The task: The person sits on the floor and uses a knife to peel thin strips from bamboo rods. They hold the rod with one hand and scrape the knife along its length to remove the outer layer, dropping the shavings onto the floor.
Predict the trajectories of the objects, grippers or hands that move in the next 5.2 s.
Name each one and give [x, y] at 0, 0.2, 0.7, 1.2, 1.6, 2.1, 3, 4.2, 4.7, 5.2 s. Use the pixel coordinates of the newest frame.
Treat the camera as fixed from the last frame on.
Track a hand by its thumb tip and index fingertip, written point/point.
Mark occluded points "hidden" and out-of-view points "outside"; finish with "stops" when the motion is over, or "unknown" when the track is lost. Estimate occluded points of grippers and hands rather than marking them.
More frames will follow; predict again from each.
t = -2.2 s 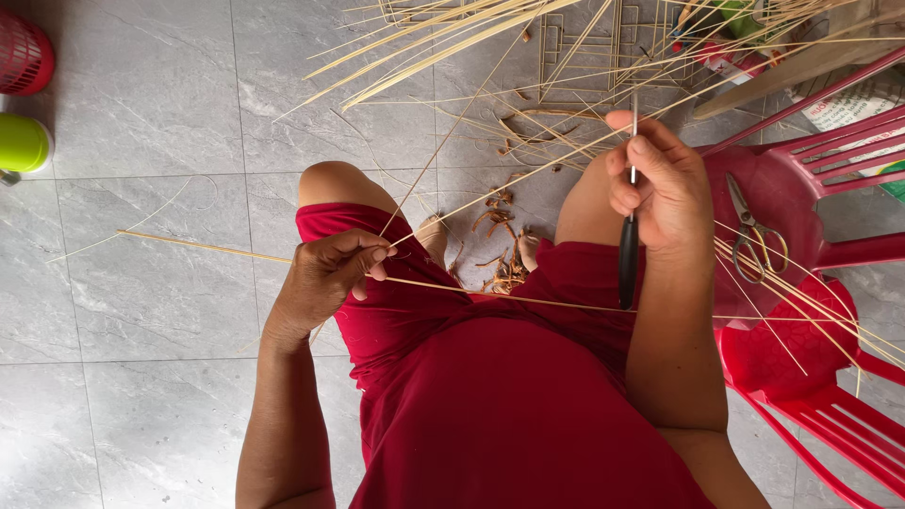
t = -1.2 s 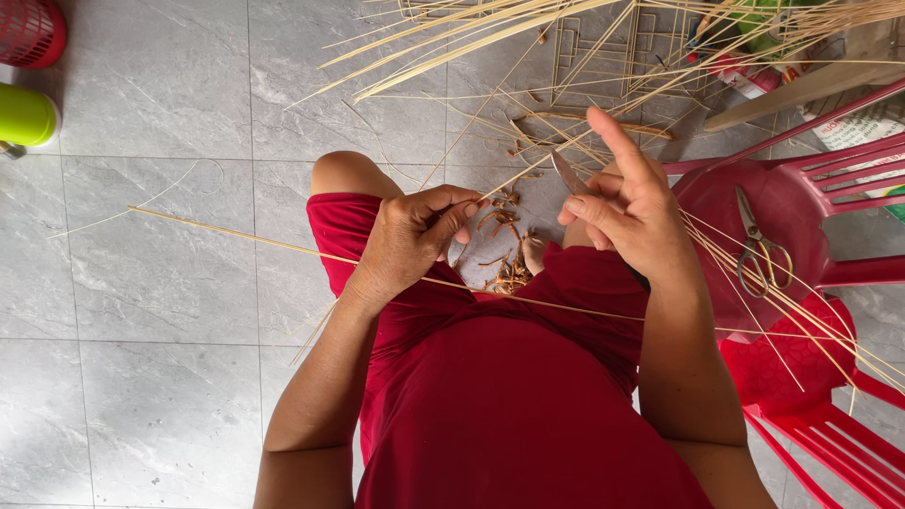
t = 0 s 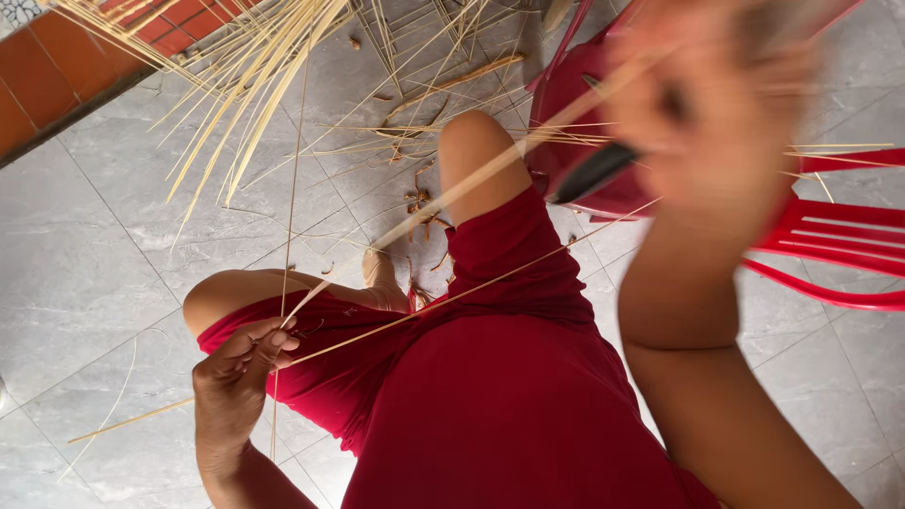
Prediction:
black-handled knife: [679, 110] [895, 135] [804, 140] [599, 170] [635, 148] [638, 148] [640, 186] hidden [561, 87] [426, 150]
thin bamboo strip: [544, 134] [621, 187] [662, 98] [652, 130] [641, 137] hidden hidden hidden hidden hidden
thin bamboo strip: [445, 303] [445, 303] [445, 303] [445, 303] [483, 328] [488, 325] [489, 212] [278, 260] [298, 224] [325, 231]
left hand: [284, 337]/[288, 319] [301, 314]/[305, 295] [434, 187]/[437, 178] [444, 151]/[441, 131] [459, 315]/[445, 287] [446, 354]/[446, 349] [153, 436]/[170, 422] outside [11, 454]/outside [250, 305]/[241, 282]
right hand: [682, 35]/[643, 63] outside [865, 69]/[828, 72] [581, 120]/[571, 120] [624, 98]/[623, 99] [620, 104]/[616, 102] [597, 174]/[581, 171] unknown

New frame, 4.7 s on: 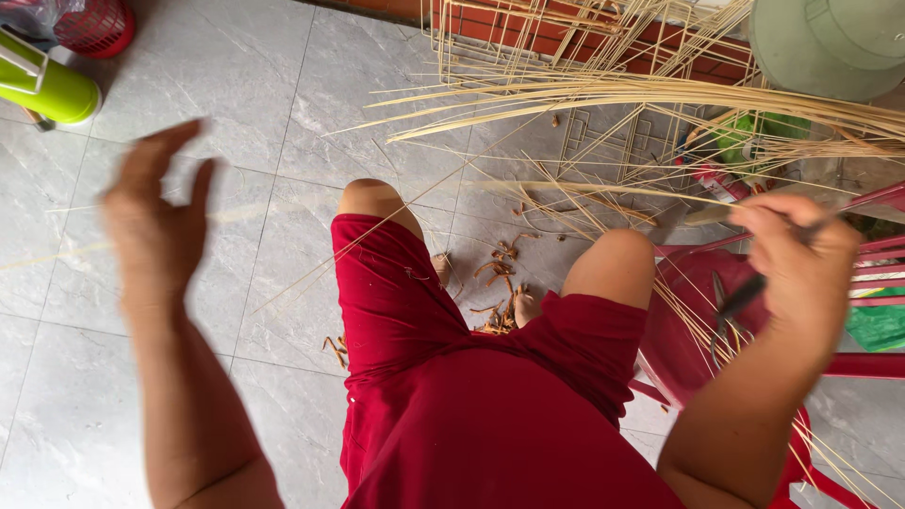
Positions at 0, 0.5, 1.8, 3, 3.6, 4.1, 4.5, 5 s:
black-handled knife: [778, 263] [673, 225] [564, 272] [560, 270] [607, 250] [627, 275] [596, 271] [628, 266]
thin bamboo strip: [445, 187] [468, 208] [502, 259] [489, 253] [488, 256] [503, 250] [516, 243] [525, 231]
left hand: [219, 166]/[207, 135] [465, 216]/[476, 197] [516, 256]/[525, 249] [507, 248]/[510, 238] [502, 255]/[499, 252] [513, 250]/[512, 247] [556, 231]/[551, 218] [491, 199]/[499, 199]
right hand: [752, 216]/[752, 210] [653, 174]/[655, 146] [548, 260]/[549, 223] [548, 260]/[546, 208] [600, 220]/[591, 193] [630, 244]/[627, 185] [593, 245]/[576, 199] [637, 243]/[621, 191]

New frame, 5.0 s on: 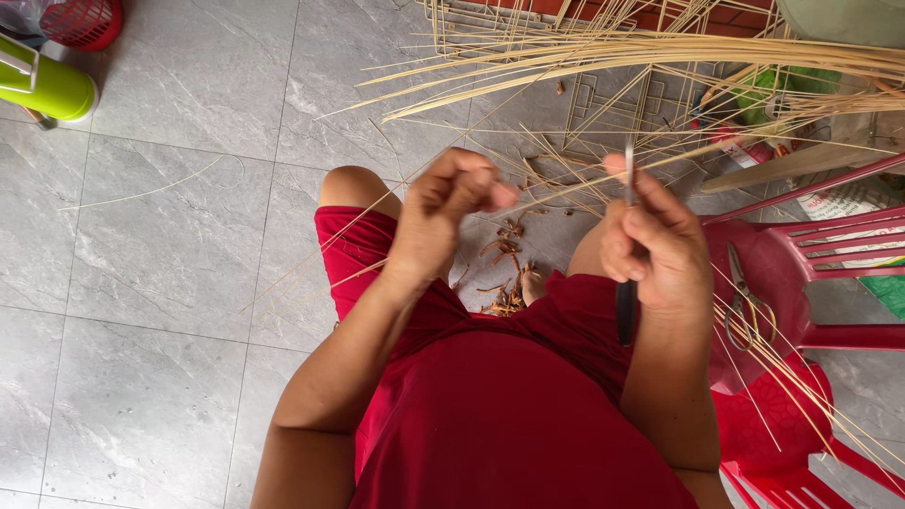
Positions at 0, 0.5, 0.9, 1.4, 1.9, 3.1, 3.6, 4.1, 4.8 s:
black-handled knife: [628, 240] [686, 221] [593, 247] [613, 223] [672, 201] [593, 233] [676, 198] [702, 206] [595, 231]
thin bamboo strip: [516, 208] [539, 195] [570, 182] [551, 204] [562, 203] [552, 203] [551, 210] [538, 182] [557, 191]
left hand: [481, 175]/[490, 175] [451, 219]/[450, 182] [486, 232]/[493, 219] [483, 248]/[495, 234] [453, 261]/[465, 253] [474, 249]/[488, 250] [448, 264]/[460, 267] [456, 242]/[468, 239] [500, 231]/[509, 233]
right hand: [637, 215]/[620, 161] [715, 192]/[698, 145] [588, 218]/[580, 167] [597, 198]/[589, 170] [671, 165]/[665, 141] [575, 217]/[574, 181] [673, 165]/[666, 142] [703, 174]/[721, 119] [579, 212]/[605, 146]

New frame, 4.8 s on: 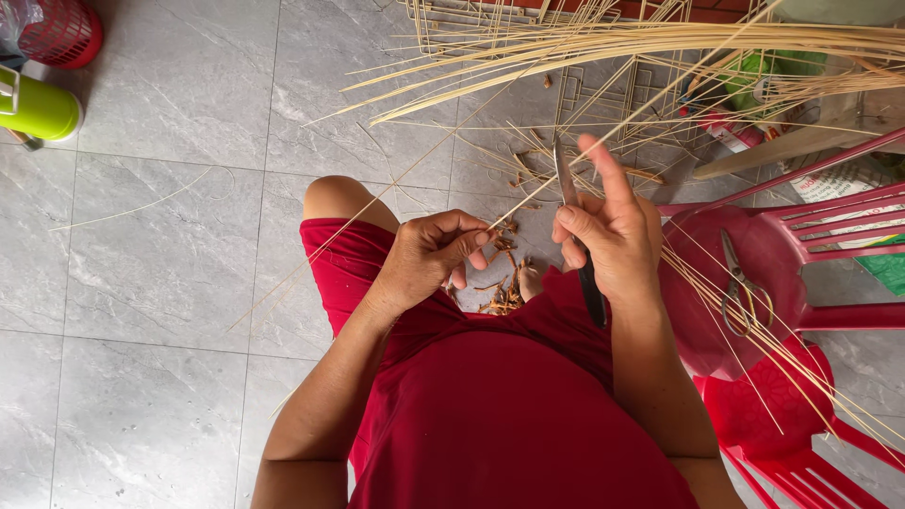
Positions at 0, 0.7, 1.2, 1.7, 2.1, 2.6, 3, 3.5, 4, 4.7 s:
black-handled knife: [577, 230] [639, 215] [608, 229] [560, 234] [630, 198] [722, 163] [782, 170] [567, 244] [540, 246] [585, 211]
left hand: [483, 235]/[493, 237] [477, 234]/[489, 235] [478, 242]/[487, 236] [476, 241]/[484, 239] [461, 251]/[469, 252] [442, 261]/[452, 262] [429, 257]/[437, 257] [473, 225]/[485, 225] [482, 237]/[496, 239] [464, 252]/[479, 250]
right hand: [560, 212]/[582, 145] [640, 177]/[677, 129] [598, 198]/[595, 149] [544, 215]/[538, 188] [627, 170]/[620, 149] [729, 121]/[723, 111] [829, 108]/[824, 102] [560, 225]/[551, 172] [530, 234]/[518, 195] [572, 186]/[563, 163]

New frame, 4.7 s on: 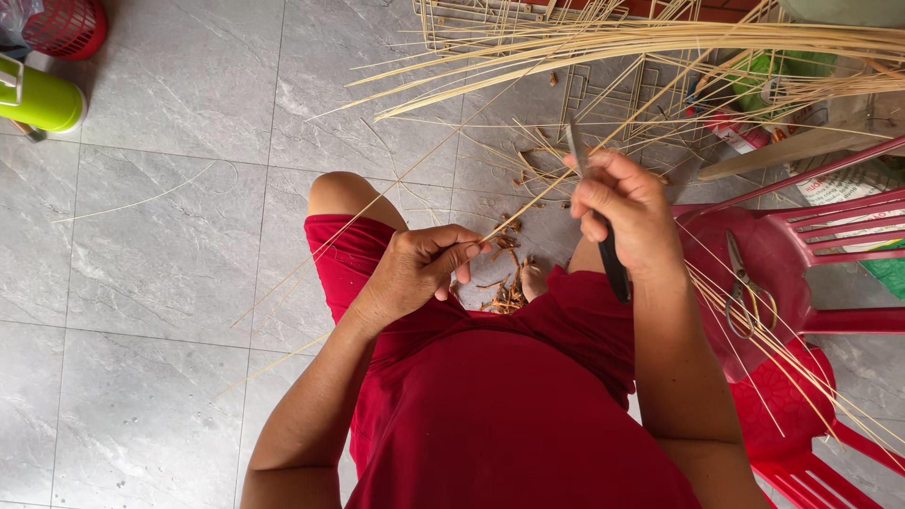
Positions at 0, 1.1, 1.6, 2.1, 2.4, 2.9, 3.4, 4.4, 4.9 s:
black-handled knife: [597, 209] [682, 212] [631, 235] [581, 257] [551, 270] [570, 243] [565, 248] [543, 273] [545, 272]
thin bamboo strip: [537, 198] [523, 204] [407, 187] [508, 152] [567, 131] [586, 157] [527, 191] [513, 200] [512, 197]
left hand: [474, 248]/[488, 246] [499, 219]/[501, 209] [254, 205]/[256, 202] [364, 197]/[378, 190] [527, 171]/[539, 162] [520, 145]/[535, 116] [504, 206]/[509, 190] [517, 218]/[517, 186] [514, 213]/[512, 179]
right hand: [585, 183]/[576, 159] [695, 164]/[677, 173] unknown

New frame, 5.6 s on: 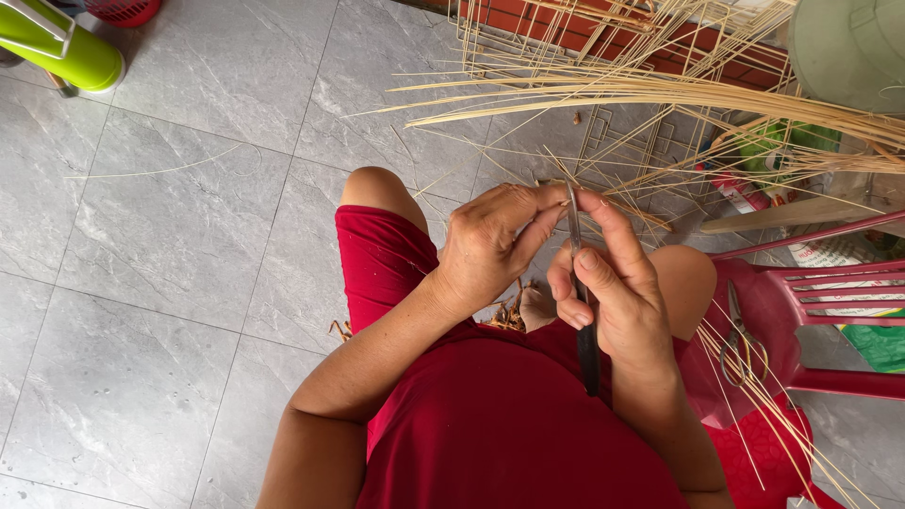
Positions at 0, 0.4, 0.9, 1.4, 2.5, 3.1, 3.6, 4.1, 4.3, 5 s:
black-handled knife: [581, 286] [581, 286] [565, 281] [558, 277] [557, 277] [557, 277] [574, 237] [624, 238] [673, 220] [620, 234]
thin bamboo strip: [564, 204] [560, 208] [547, 207] [543, 199] [537, 196] [541, 188] [594, 174] [637, 201] [628, 213] [631, 211]
left hand: [559, 212]/[558, 193] [556, 213]/[552, 195] [544, 210]/[536, 201] [535, 206]/[529, 201] [525, 198]/[527, 191] [524, 197]/[526, 190] [474, 185]/[493, 177] [486, 244]/[503, 225] [413, 262]/[433, 242] [558, 248]/[571, 203]
right hand: [587, 251]/[578, 194] [581, 254]/[575, 197] [557, 256]/[556, 201] [552, 258]/[556, 197] [545, 258]/[556, 191] [548, 253]/[556, 189] [559, 230]/[580, 177] [603, 219]/[641, 187] [658, 214]/[715, 184] [604, 224]/[678, 171]

